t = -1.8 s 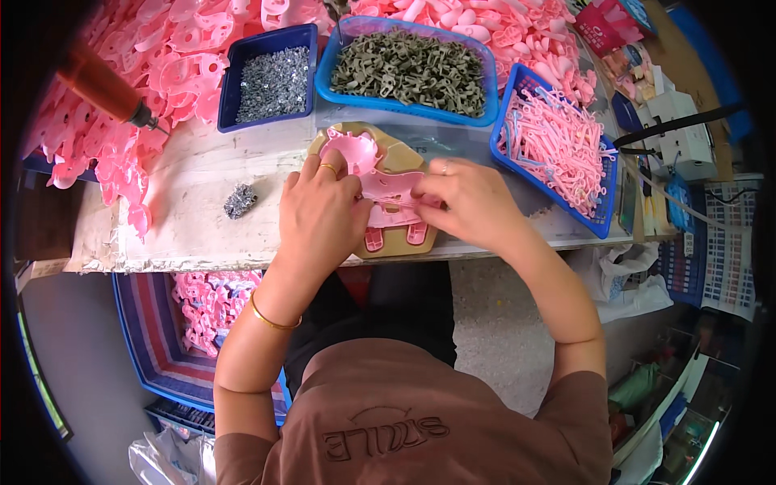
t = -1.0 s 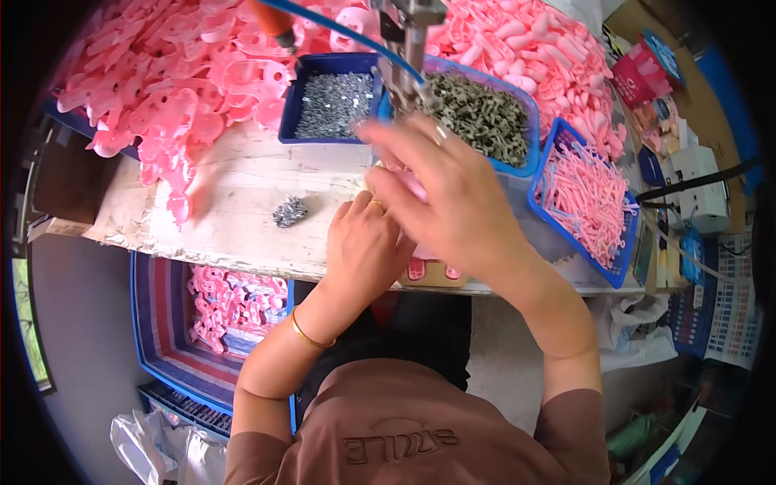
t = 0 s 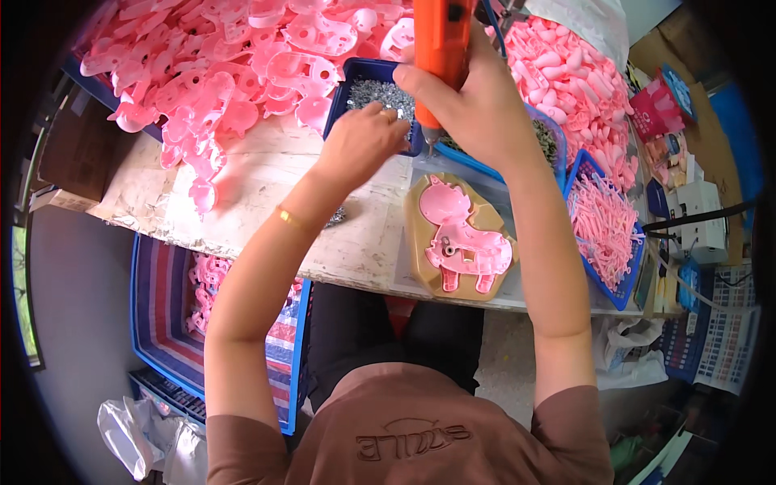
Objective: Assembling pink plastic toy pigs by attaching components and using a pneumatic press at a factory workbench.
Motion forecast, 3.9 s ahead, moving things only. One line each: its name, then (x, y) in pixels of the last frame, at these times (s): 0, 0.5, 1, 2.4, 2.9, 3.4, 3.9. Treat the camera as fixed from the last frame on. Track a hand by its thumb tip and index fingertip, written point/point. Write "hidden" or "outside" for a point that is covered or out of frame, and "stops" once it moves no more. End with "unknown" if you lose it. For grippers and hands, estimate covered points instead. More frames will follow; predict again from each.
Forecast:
orange electric screwdriver: (443, 51) (500, 100) (511, 143) (549, 174) (305, 50) stops
black pneumatic screwdriver with blue hose: (509, 12) (509, 12) (509, 12) (509, 12) (482, 53) (555, 141) (576, 142)
left hand: (401, 138)/(393, 138) (447, 221)/(443, 211) (450, 272)/(447, 203) (471, 268)/(467, 243) (472, 318)/(488, 293) (472, 294)/(476, 262) (478, 293)/(473, 253)
right hand: (406, 57)/(431, 18) (452, 133)/(443, 90) (448, 194)/(447, 151) (501, 199)/(507, 182) unknown

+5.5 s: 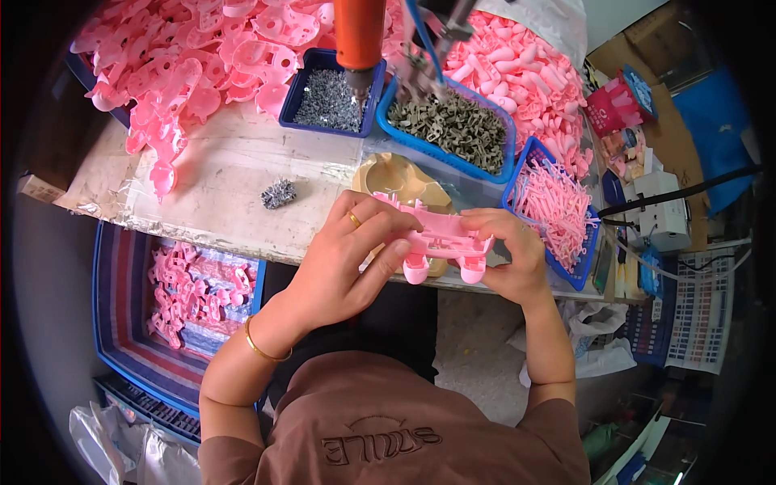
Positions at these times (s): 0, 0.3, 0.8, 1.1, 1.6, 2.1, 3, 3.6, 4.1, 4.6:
pink toy body shell: (434, 234) (430, 234) (156, 274) (168, 281) hidden hidden hidden hidden hidden hidden
pink toy body shell: hidden hidden hidden hidden hidden hidden hidden hidden (177, 153) (160, 152)
pink toy leg piece: hidden hidden hidden hidden hidden hidden (473, 73) (468, 202) (403, 238) (395, 241)
pink toy leg piece: hidden hidden hidden hidden hidden (221, 297) (402, 215) (435, 235) (431, 262) (431, 262)
left hand: (402, 248)/(412, 230) (395, 247)/(404, 231) (156, 314)/(143, 296) (264, 348)/(244, 336) (265, 340)/(266, 339) (234, 284)/(228, 303) (390, 253)/(417, 234) (410, 286)/(438, 275) (389, 304)/(415, 292) (169, 179)/(153, 165)
right hand: (457, 259)/(478, 237) (450, 262)/(470, 235) (446, 243)/(444, 210) (443, 239)/(439, 223) (432, 243)/(432, 235) (489, 80)/(494, 70) (476, 79)/(482, 73) (483, 218)/(479, 201) (413, 262)/(407, 243) (397, 270)/(404, 255)

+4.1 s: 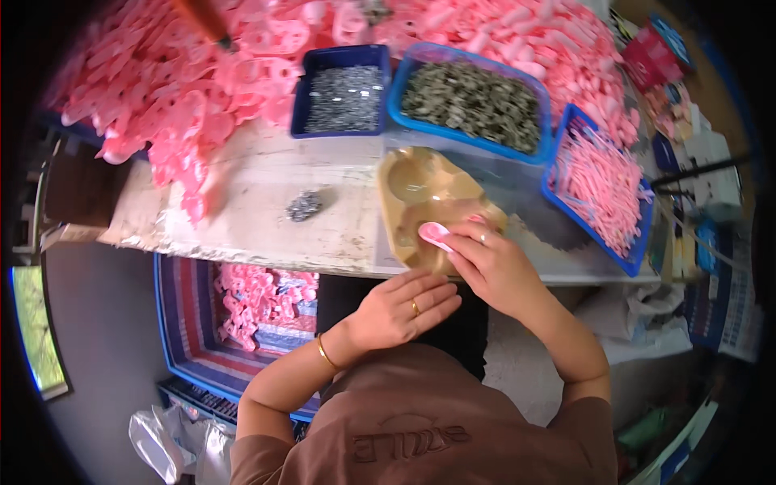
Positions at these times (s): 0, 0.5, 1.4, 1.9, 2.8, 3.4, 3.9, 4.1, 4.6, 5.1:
pink toy body shell: (196, 188) (189, 182) (436, 210) (439, 207) (445, 214) (446, 216) (439, 213) stops
pink toy leg piece: (439, 236) (431, 240) (433, 259) stops
small gray plastic clip: hidden hidden hidden hidden hidden (518, 130) (481, 179) (491, 205) (479, 201) (473, 215)
thin pink link rod: hidden hidden hidden hidden hidden hidden hidden hidden (604, 156) (502, 214)
left hand: (430, 304)/(455, 293) (205, 202)/(187, 191) (416, 264)/(392, 185) (430, 262)/(428, 194) (456, 264)/(448, 194) (456, 261)/(457, 198) (469, 181)/(477, 177) (483, 202)/(482, 201) (470, 190)/(469, 196) (470, 204)/(468, 210)
right hand: (451, 261)/(444, 241) (435, 270)/(441, 255) (469, 262)/(461, 248) (474, 257)/(462, 234) (480, 251)/(483, 207) (509, 138)/(520, 135) (496, 183)/(491, 172) (504, 204)/(501, 193) (597, 157)/(600, 152) (493, 219)/(499, 214)

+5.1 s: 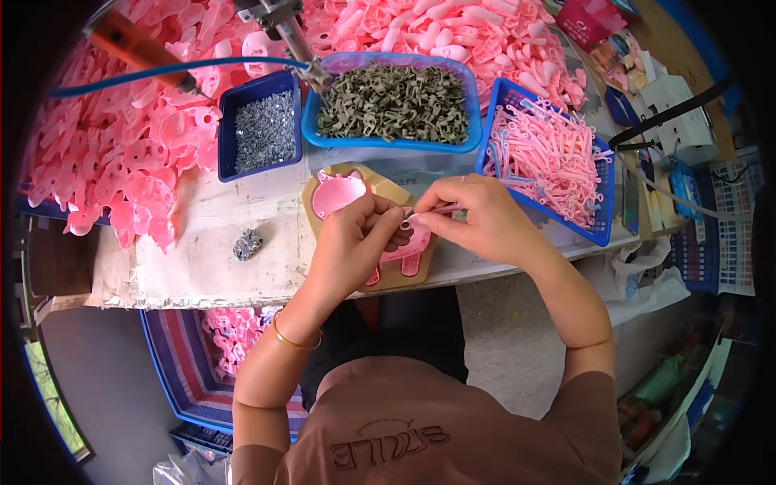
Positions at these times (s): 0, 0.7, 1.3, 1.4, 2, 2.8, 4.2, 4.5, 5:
pink toy body shell: (370, 222) (370, 222) (357, 223) (357, 223) (360, 224) (357, 225) (354, 227) (352, 227) (364, 230)
small gray plastic clip: (401, 221) (400, 250) (356, 244) stops
thin pink link rod: (430, 213) (426, 236) (376, 235) (376, 235) (374, 233) (368, 233) (369, 234) (368, 234) (382, 233)
left hand: (396, 210)/(399, 216) (397, 240)/(396, 249) (354, 255)/(348, 226) (357, 256)/(351, 226) (369, 259)/(357, 223) stops
right hand: (421, 221)/(427, 214) (422, 242)/(425, 232) (376, 243)/(377, 233) (375, 243)/(376, 232) (379, 241)/(376, 236) (378, 238)/(379, 234) (380, 238)/(381, 233) (381, 237)/(379, 231) (430, 211)/(428, 204)

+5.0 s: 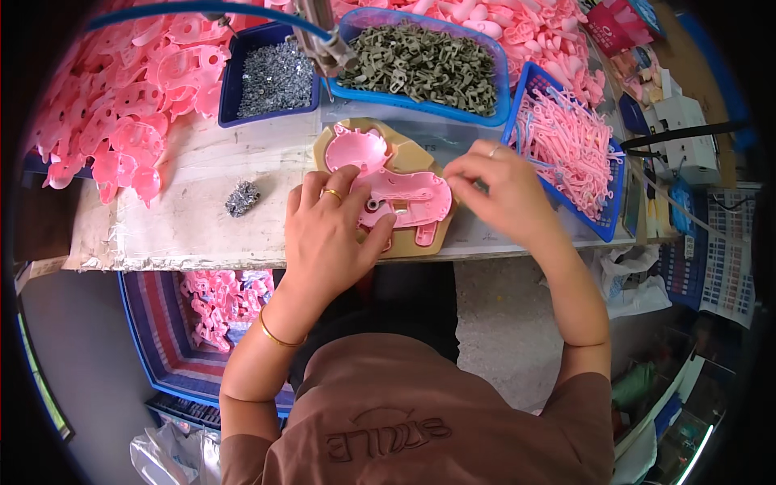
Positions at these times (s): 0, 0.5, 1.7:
orange electric screwdriver: (139, 12) (139, 12) outside
pink toy body shell: (388, 190) (390, 233) (361, 188)
left hand: (383, 221)/(368, 188) (373, 208)/(364, 179) (300, 94)/(293, 94)
right hand: (452, 181)/(450, 173) (231, 131)/(247, 16) (277, 38)/(288, 10)

